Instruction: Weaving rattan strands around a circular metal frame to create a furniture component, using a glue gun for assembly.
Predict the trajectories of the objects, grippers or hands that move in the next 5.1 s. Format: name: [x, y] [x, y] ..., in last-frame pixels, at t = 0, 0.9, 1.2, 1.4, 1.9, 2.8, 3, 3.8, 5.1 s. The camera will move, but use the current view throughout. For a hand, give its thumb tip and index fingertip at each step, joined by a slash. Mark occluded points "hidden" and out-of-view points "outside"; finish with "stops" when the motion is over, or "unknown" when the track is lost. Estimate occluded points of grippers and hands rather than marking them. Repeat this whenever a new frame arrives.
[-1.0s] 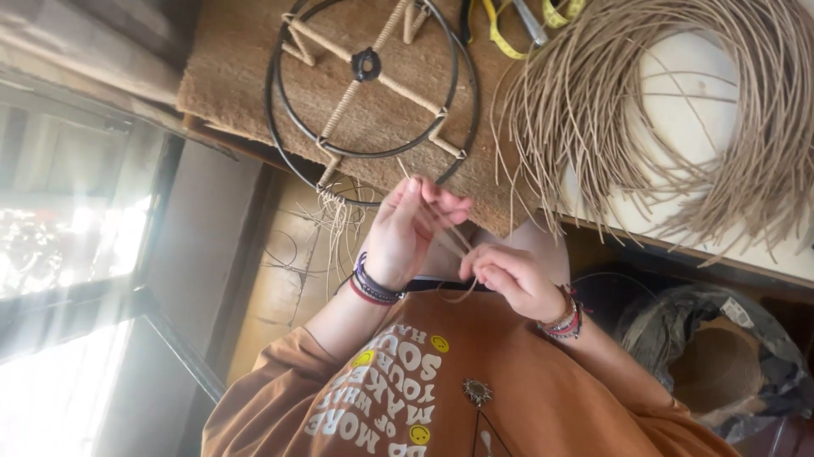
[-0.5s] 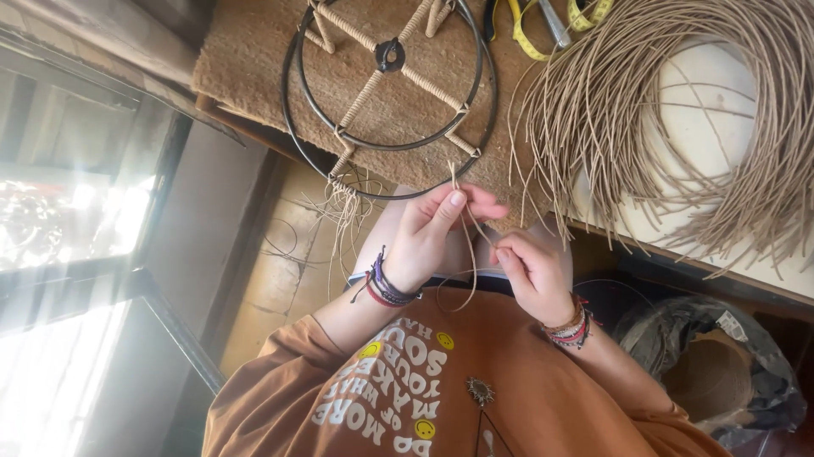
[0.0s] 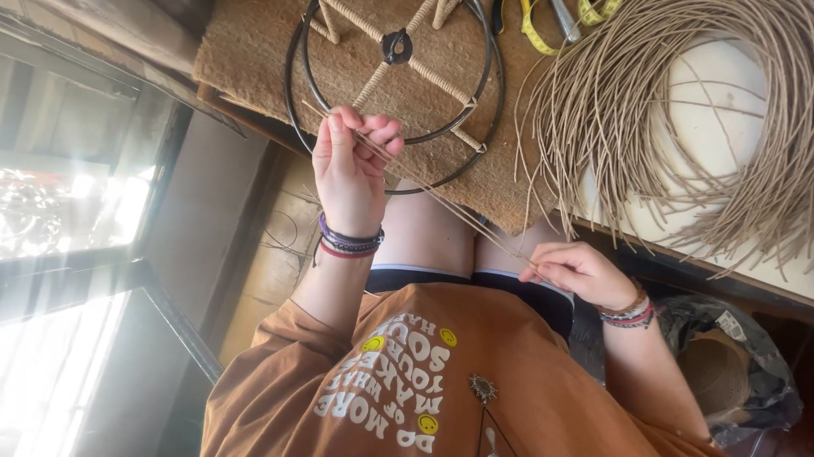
thin tan rattan strand: [445, 206] [468, 245] [447, 258] [454, 267] [449, 275] [398, 216] [392, 214] [391, 213] [414, 266]
left hand: [416, 152]/[442, 155] [310, 207]/[347, 189] [408, 223]/[391, 182] [414, 207]/[404, 197] [439, 212]/[433, 215] [361, 233]/[381, 223] [401, 256]/[412, 222] [302, 162]/[327, 196] [398, 203]/[422, 225]
right hand: [509, 243]/[505, 257] [530, 247]/[507, 242] [423, 185]/[420, 181] [430, 202]/[418, 177] [440, 236]/[447, 229] [436, 220]/[422, 223] [435, 221]/[423, 219] [425, 222]/[440, 235] [414, 201]/[419, 193]

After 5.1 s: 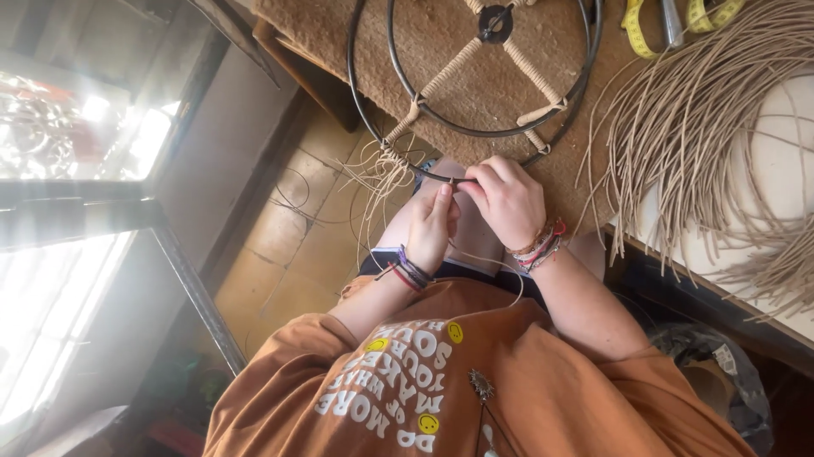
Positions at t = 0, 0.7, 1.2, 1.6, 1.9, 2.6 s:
thin tan rattan strand: [468, 251] [483, 223] [531, 182] stops
thin tan rattan strand: hidden hidden hidden hidden [769, 50] [525, 75]
left hand: [443, 183]/[462, 210] [419, 168]/[426, 182] [403, 193]/[397, 198] [575, 223]/[581, 213] [600, 202]/[610, 198] [507, 134]/[523, 167]
right hand: [461, 183]/[468, 176] [470, 184]/[475, 181] [568, 182]/[563, 178] [737, 76]/[728, 65] [755, 70]/[754, 68] [663, 252]/[647, 251]

